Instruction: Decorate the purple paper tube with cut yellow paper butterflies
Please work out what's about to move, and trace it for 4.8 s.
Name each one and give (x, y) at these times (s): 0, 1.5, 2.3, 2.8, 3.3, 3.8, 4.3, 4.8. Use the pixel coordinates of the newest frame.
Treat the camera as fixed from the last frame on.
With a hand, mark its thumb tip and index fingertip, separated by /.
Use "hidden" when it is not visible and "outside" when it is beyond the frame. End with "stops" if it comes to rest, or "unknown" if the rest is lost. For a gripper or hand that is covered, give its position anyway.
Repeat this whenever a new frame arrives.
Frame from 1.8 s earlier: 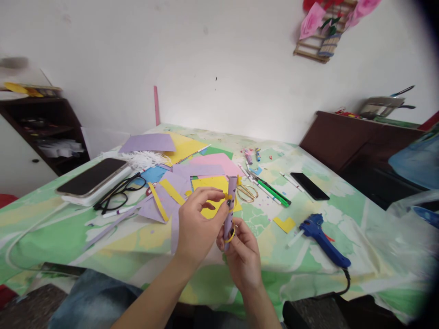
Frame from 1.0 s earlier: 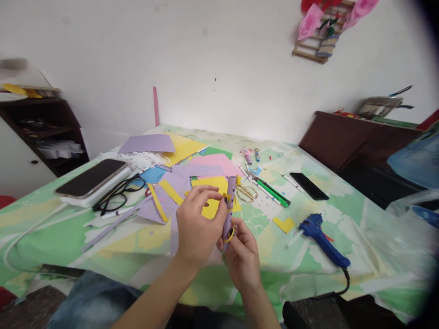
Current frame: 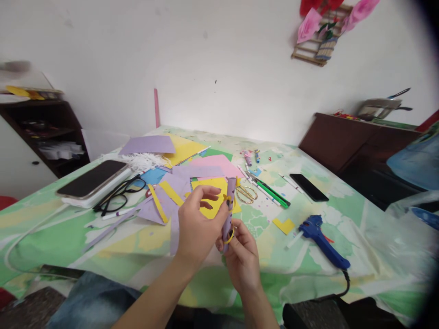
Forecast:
left hand: (223, 203)/(221, 197) (224, 198)/(223, 201) (220, 196)/(218, 196) (219, 194)/(217, 195) (218, 194)/(216, 193) (199, 196)/(201, 200) (181, 259)/(171, 259) unknown

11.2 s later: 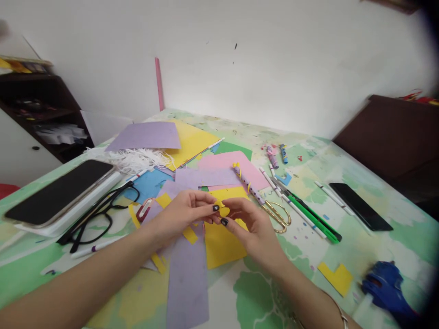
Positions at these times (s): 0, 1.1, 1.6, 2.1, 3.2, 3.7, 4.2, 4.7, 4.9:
yellow paper butterfly: (221, 208) (197, 188) (172, 193) stops
wide yellow paper strip: (188, 233) (188, 233) (188, 233) (186, 239) (222, 202) (220, 208) (213, 207) (217, 208) (218, 209)
left hand: (221, 207)/(219, 207) (196, 190)/(195, 186) (180, 181)/(175, 174) (177, 223)/(182, 227) (213, 227)/(226, 209) (219, 225)/(225, 208) (222, 222)/(228, 199) (223, 228)/(226, 196) (221, 228)/(227, 198)
right hand: (225, 218)/(223, 206) (262, 197)/(257, 190) (251, 218)/(230, 214) (243, 212)/(230, 208) (227, 232)/(223, 229) (226, 225)/(233, 217) stops

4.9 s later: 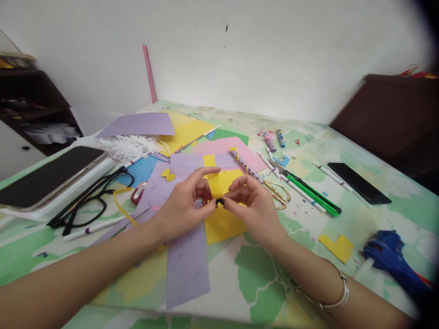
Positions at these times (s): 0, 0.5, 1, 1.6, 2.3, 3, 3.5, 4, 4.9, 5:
wide yellow paper strip: (213, 177) (225, 180) (220, 206) (208, 187) (193, 178) (196, 179) (204, 185) stops
gold-handled scissors: (274, 192) (274, 192) (274, 192) (269, 189) (254, 194) (226, 204) (231, 200) (233, 201) (231, 203) (234, 201)
left hand: (219, 202)/(223, 173) (214, 191)/(218, 171) (214, 210)/(221, 211) (215, 189)/(208, 193) (200, 165)/(198, 176) (202, 166)/(201, 173) (209, 175)/(209, 179) stops
right hand: (225, 201)/(232, 192) (230, 199)/(236, 190) (225, 219)/(224, 208) (273, 191)/(265, 186) unknown

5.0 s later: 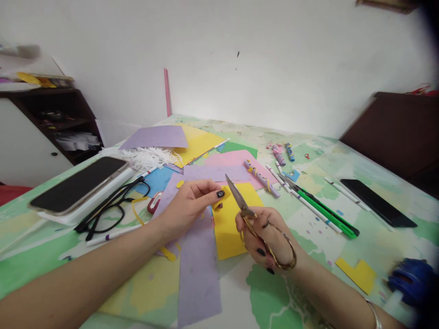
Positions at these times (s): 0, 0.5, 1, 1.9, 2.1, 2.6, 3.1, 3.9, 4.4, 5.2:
wide yellow paper strip: (219, 201) (217, 202) (217, 215) (216, 248) stops
gold-handled scissors: (249, 218) (258, 204) (250, 191) stops
small folded yellow paper piece: (223, 191) (219, 187) (228, 197) (238, 208) (237, 207) (237, 208) (238, 208) (238, 208) (237, 209) (236, 213)
left hand: (225, 193)/(225, 196) (218, 189)/(225, 195) (224, 196)/(231, 204) (235, 212)/(235, 207) (231, 210)/(234, 208) (229, 208)/(231, 206) (232, 212)/(235, 213) (230, 208)/(232, 216) (231, 211)/(232, 221) (228, 215)/(229, 221)
right hand: (250, 211)/(238, 230) (259, 210)/(260, 214) (256, 205)/(245, 199) (243, 211)/(244, 208) (243, 210)/(245, 208) (241, 210)/(243, 207) (243, 209)/(246, 207) (240, 210)/(246, 207) (239, 214)/(244, 209) (240, 216)/(247, 211)

